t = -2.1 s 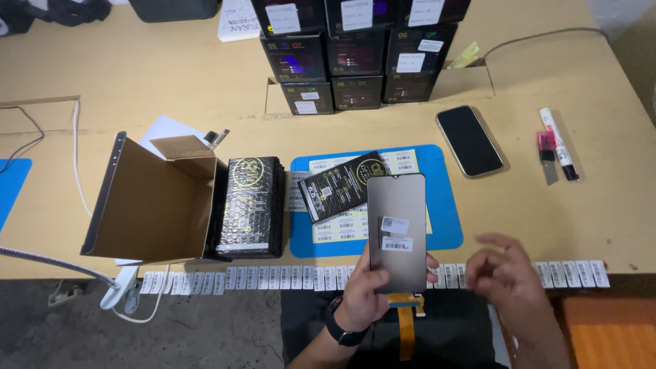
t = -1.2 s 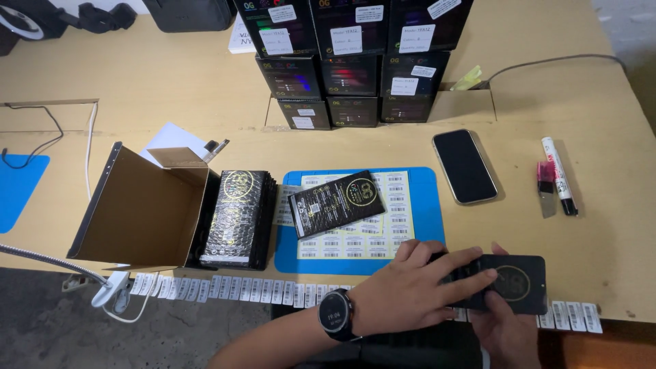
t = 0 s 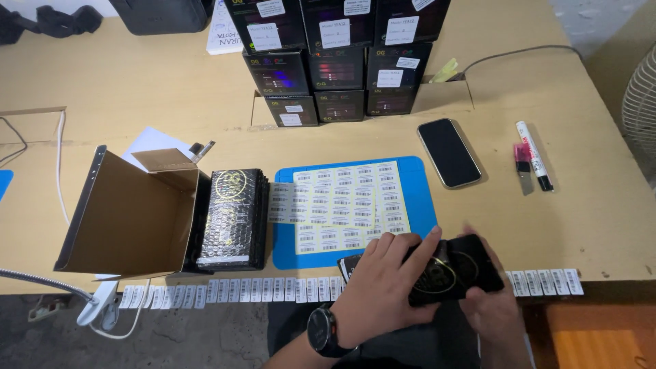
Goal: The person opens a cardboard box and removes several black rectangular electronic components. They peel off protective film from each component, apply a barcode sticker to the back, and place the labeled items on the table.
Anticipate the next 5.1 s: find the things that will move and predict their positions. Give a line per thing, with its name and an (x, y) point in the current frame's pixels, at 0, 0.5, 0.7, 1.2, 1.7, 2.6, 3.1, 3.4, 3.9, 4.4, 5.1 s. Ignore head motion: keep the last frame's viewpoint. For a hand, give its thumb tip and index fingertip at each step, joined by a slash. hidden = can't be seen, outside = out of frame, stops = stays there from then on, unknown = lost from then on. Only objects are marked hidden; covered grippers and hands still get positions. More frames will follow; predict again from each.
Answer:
black pouch with gold logo: (410, 275) (508, 231) (528, 229) (523, 208) stops
black pouch with gold logo: (230, 217) (230, 217) (230, 217) (229, 228) (244, 258) (382, 261) (312, 236) stops
phone screen with orange flex cable: hidden hidden hidden hidden hidden (482, 268) (447, 285) (391, 241) (351, 220) (341, 218) (340, 215)
left hand: (440, 303)/(438, 230) (393, 299)/(354, 229) (276, 293)/(262, 256) (247, 285)/(241, 270) (253, 302)/(244, 304) (377, 285)/(360, 231) (394, 301)/(429, 271) (381, 305)/(384, 236) (360, 294)/(347, 220) (348, 290)/(339, 217) (347, 275)/(341, 209)
right hand: (469, 288)/(467, 232) (512, 256)/(530, 221) (535, 229)/(564, 200) (527, 208)/(531, 186) (451, 271)/(433, 252) (495, 264)/(487, 266) (465, 276)/(452, 259) (457, 240)/(456, 229) (393, 327)/(371, 292) (379, 331)/(363, 300) (389, 332)/(380, 316)

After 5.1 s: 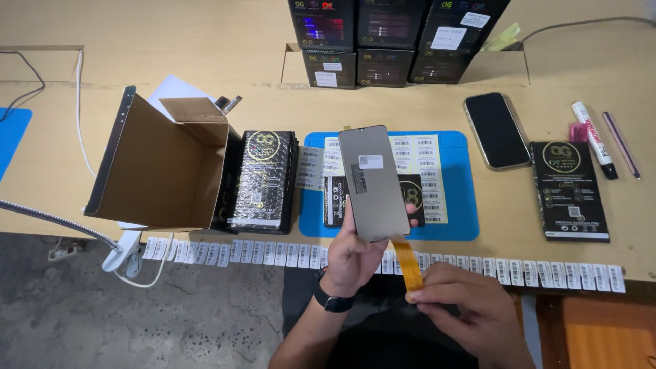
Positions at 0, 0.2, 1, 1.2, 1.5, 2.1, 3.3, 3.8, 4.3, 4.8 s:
phone screen with orange flex cable: (374, 183) (387, 190) (403, 200) (402, 202) (400, 204) (441, 223) (393, 184) (383, 186) (408, 200) (415, 207)
left hand: (374, 247)/(372, 178) (384, 262)/(384, 186) (409, 257)/(403, 207) (409, 261)/(404, 210) (405, 263)/(396, 212) (407, 280)/(386, 216) (393, 244)/(397, 244) (385, 245)/(390, 238) (391, 257)/(400, 243) (393, 261)/(398, 243)
right hand: (418, 309)/(411, 292) (421, 306)/(414, 297) (427, 278)/(428, 258) (453, 277)/(467, 231) (438, 283)/(429, 260) (447, 249)/(441, 233) (342, 363)/(370, 354) (457, 358)/(455, 356) (477, 359)/(537, 325) (484, 153)/(492, 142)

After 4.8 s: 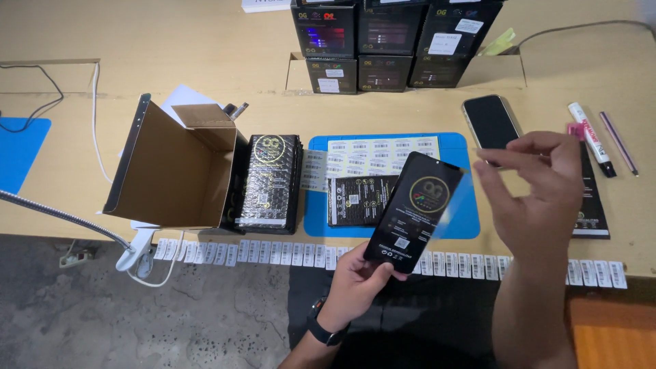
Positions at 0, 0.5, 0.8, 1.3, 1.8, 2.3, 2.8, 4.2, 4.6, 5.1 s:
phone screen with orange flex cable: (414, 212) (396, 207) (412, 214) (410, 225) (424, 230) (415, 218) (415, 220) (428, 244) (431, 242) (441, 239)
left hand: (393, 265)/(398, 248) (388, 258)/(387, 259) (391, 265)/(397, 265) (414, 280)/(413, 270) (403, 284)/(409, 270) (408, 276)/(409, 252) (408, 279)/(407, 251) (406, 255)/(406, 268) (377, 238)/(411, 249) (411, 257)/(418, 248)
right hand: (479, 158)/(486, 147) (444, 321)/(433, 303) (427, 318)/(406, 312) (425, 299)/(402, 260) (480, 235)/(468, 228) (403, 274)/(402, 254) (440, 244)/(404, 234) (435, 257)/(431, 241) (438, 257)/(435, 237) (444, 255)/(443, 242)

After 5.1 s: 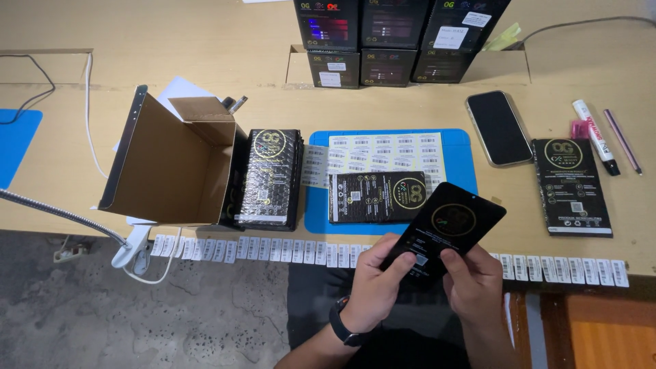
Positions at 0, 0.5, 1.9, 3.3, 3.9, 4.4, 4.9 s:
phone screen with orange flex cable: (443, 236) (450, 233) (406, 260) (401, 222) (371, 211) (364, 198) (361, 175)
left hand: (412, 254)/(420, 245) (397, 258)/(410, 234) (395, 233)/(408, 220) (388, 258)/(402, 221) (379, 278)/(360, 208) (370, 270)/(356, 192) (362, 219)/(355, 165)
right hand: (445, 252)/(444, 239) (452, 250)/(450, 236) (420, 271)/(411, 247) (414, 280)/(437, 227) (405, 314)/(391, 304) (401, 335)/(387, 319) (407, 321)/(406, 290)

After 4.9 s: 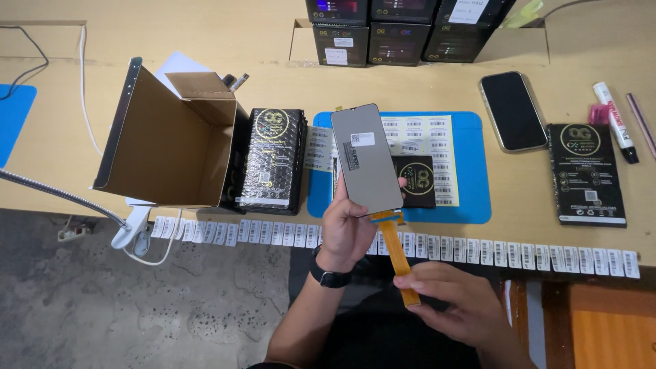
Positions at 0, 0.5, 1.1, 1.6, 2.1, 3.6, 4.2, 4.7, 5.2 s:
black pouch with gold logo: (412, 181) (412, 181) (412, 181) (412, 181) (412, 181) (412, 181) (412, 181) (368, 197) (404, 243)
phone screen with orange flex cable: (367, 160) (364, 158) (417, 201) (403, 219) (414, 223) (423, 221) (473, 208) (534, 256) (537, 240)
white barcode sticker: hidden hidden (639, 267) (639, 267) (635, 267) (426, 224) hidden hidden hidden
left hand: (366, 206)/(360, 150) (366, 207)/(359, 150) (414, 256)/(407, 201) (409, 286)/(398, 214) (419, 286)/(420, 227) (421, 284)/(421, 214) (436, 249)/(461, 209) (389, 229)/(395, 164) (420, 279)/(433, 204)
right hand: (410, 312)/(410, 281) (409, 306)/(401, 276) (487, 277)/(495, 231) outside/(637, 279) (630, 274)/(620, 275) (438, 213)/(509, 172) (476, 284)/(468, 227) (522, 263)/(548, 226) (483, 260)/(498, 241)

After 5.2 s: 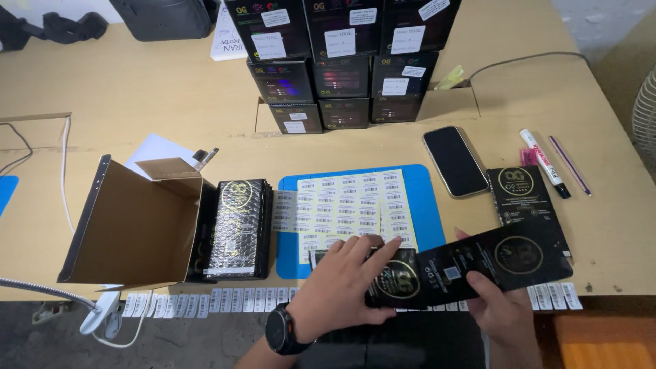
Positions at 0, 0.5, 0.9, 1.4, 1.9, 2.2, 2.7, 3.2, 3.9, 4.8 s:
black pouch with gold logo: (377, 278) (417, 283) (487, 233) (534, 213) (533, 208) (541, 213) stops
phone screen with orange flex cable: (494, 262) (452, 273) hidden hidden hidden hidden hidden hidden hidden hidden
black pouch with gold logo: (235, 229) (235, 229) (235, 229) (241, 229) (240, 259) (362, 285) (408, 293) (362, 234) (323, 238) (323, 238)
phone screen with orange flex cable: hidden hidden hidden hidden hidden hidden hidden (561, 257) (372, 228) (354, 214)
left hand: (397, 311)/(399, 238) (435, 312)/(412, 236) (398, 305)/(357, 238) (259, 290)/(252, 270) (246, 330)/(248, 305) (330, 322)/(326, 315) (389, 318)/(375, 261) (359, 269)/(327, 215) (372, 296)/(373, 239) (347, 256)/(364, 213)
right hand: (453, 286)/(459, 267) (449, 337)/(450, 237) (496, 262)/(497, 230) (541, 219)/(556, 198) (511, 225)/(568, 195) (474, 277)/(460, 245) (473, 294)/(459, 276) (597, 275)/(619, 280) (449, 289)/(437, 294) (399, 339)/(380, 311)

